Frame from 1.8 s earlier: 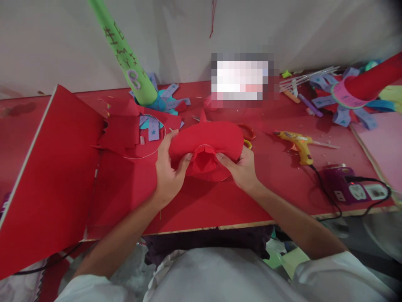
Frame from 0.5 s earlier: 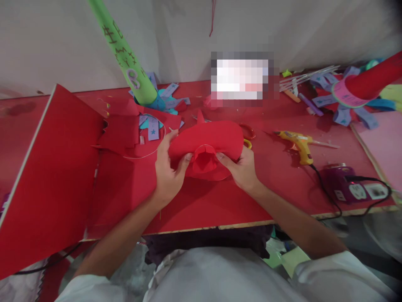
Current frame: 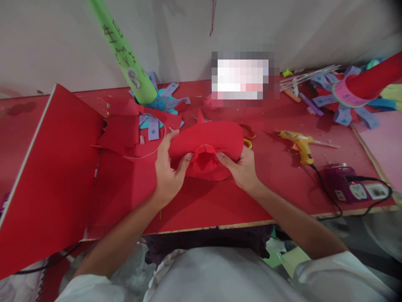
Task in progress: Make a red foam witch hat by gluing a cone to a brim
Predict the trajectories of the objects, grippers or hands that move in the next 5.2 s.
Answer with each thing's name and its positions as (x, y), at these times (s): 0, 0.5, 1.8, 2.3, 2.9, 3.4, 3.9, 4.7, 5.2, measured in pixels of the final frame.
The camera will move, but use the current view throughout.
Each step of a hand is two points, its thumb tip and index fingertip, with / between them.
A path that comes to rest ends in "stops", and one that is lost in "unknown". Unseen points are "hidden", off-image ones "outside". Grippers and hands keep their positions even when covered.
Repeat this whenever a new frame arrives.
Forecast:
left hand: (191, 153)/(177, 132) (192, 154)/(177, 133) (191, 154)/(176, 133) (191, 154)/(176, 132) (198, 159)/(175, 128) (195, 152)/(174, 124) (195, 152)/(180, 129) (204, 173)/(179, 121) (202, 169)/(175, 120)
right hand: (216, 153)/(218, 149) (216, 153)/(219, 150) (216, 153)/(218, 150) (216, 153)/(218, 151) (214, 156)/(215, 157) (214, 155)/(215, 154) (215, 153)/(216, 147) (222, 147)/(222, 142) (223, 147)/(222, 143)

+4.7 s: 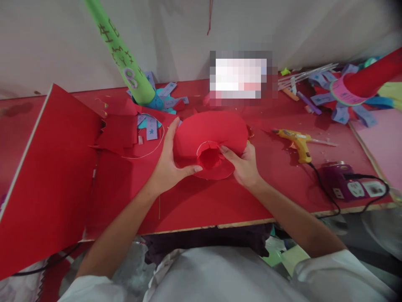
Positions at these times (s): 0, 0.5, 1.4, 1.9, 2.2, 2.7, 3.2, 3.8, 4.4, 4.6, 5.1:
red cone hat with brim: (210, 143) (209, 142) (213, 141) (211, 139) (210, 141) (209, 141) (204, 144) (195, 146) (204, 152) (202, 152) (197, 147)
small red foam scrap: (212, 102) (212, 102) (212, 102) (212, 102) (212, 102) (212, 102) (212, 102) (212, 102) (208, 98) (165, 108) (157, 130)
left hand: (202, 172)/(177, 121) (200, 169)/(173, 119) (206, 167)/(179, 125) (200, 158)/(178, 127) (200, 160)/(178, 128) (200, 160)/(179, 129) (201, 160)/(171, 124) (185, 149)/(161, 120) (189, 157)/(175, 130) (188, 155)/(175, 129) (181, 155)/(172, 130)
right hand: (220, 147)/(221, 141) (221, 146)/(221, 143) (229, 142)/(226, 142) (231, 142)/(227, 145) (229, 142)/(226, 147) (228, 143)/(225, 149) (223, 147)/(219, 152) (229, 129)/(220, 133) (208, 106)/(206, 96) (190, 107)/(185, 100) (208, 163)/(214, 117)

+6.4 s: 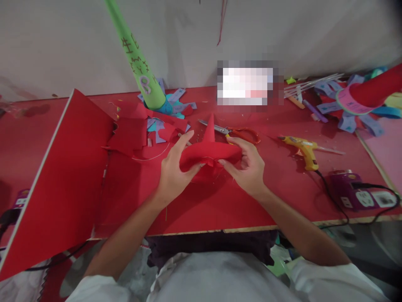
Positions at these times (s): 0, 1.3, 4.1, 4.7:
yellow hot glue gun: (305, 148) (305, 148) (301, 153) (314, 155)
red foam strip: hidden hidden (264, 154) (273, 167)
left hand: (206, 163)/(192, 133) (203, 159)/(190, 134) (228, 189)/(245, 181) (259, 172)/(249, 183)
right hand: (220, 159)/(226, 140) (301, 146)/(312, 150) (289, 164)/(290, 164) (316, 165)/(298, 166)

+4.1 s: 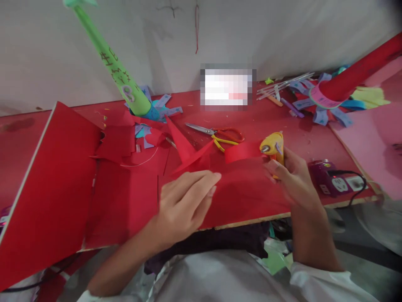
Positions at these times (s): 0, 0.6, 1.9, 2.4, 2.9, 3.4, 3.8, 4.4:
yellow hot glue gun: (274, 148) (284, 149) (323, 150) (281, 116) (239, 126) (230, 130) (229, 137) (231, 135)
red foam strip: (244, 152) (251, 163) (287, 149) (284, 145) (279, 140) stops
left hand: (207, 187)/(219, 178) (236, 169)/(230, 180) (266, 157)/(274, 152) (192, 171)/(187, 152) (175, 150)/(175, 148) (177, 148)/(173, 140) (194, 166)/(162, 131) (184, 155)/(164, 131)
right hand: (264, 159)/(267, 159) (285, 158)/(273, 160) (313, 157)/(303, 162) (264, 130)/(271, 138) (223, 141)/(232, 136) (215, 145)/(225, 141) (213, 150)/(223, 146) (217, 147)/(225, 143)

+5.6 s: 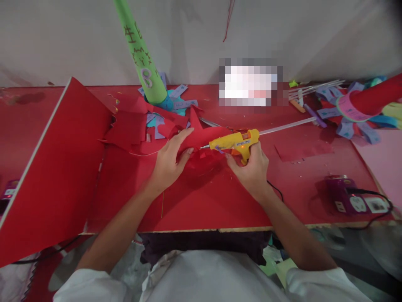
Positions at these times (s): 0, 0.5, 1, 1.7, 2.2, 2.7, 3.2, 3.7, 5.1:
red cone hat with brim: (202, 144) (197, 142) (196, 137) (204, 144) (204, 143) (201, 148) (216, 137) (229, 134) (216, 144)
yellow hot glue gun: (237, 143) (275, 131) (278, 155) stops
left hand: (192, 149)/(193, 131) (181, 142)/(176, 122) (179, 140)/(170, 120) (192, 150)/(190, 134) (203, 162)/(188, 128) (204, 160)/(182, 124) (207, 178)/(222, 184) (206, 167)/(211, 147) (202, 162)/(186, 124)
right hand: (225, 154)/(240, 149) (258, 143)/(272, 142) (279, 150)/(287, 153) (204, 153)/(218, 125) (210, 147)/(216, 147) (205, 155)/(213, 155) (224, 137)/(228, 142) (240, 131)/(241, 132) (225, 146)/(228, 144)

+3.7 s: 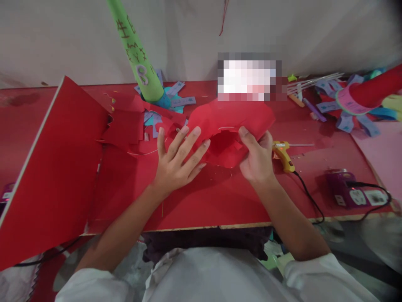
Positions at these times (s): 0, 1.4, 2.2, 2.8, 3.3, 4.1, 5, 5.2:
red cone hat with brim: (227, 131) (214, 141) (210, 144) (196, 170) (192, 145) (211, 154) (208, 154) (207, 154)
left hand: (205, 165)/(210, 144) (201, 160)/(184, 122) (202, 161)/(193, 142) (181, 139)/(191, 131) (198, 157)/(183, 115) (188, 143)/(186, 137) (191, 148)/(186, 128) (192, 151)/(189, 130)
right hand: (238, 127)/(239, 129) (224, 142)/(226, 141) (221, 151)/(226, 148) (207, 187)/(202, 193) (222, 178)/(205, 180) (207, 163)/(207, 140) (203, 164)/(205, 144) (202, 166)/(203, 145)

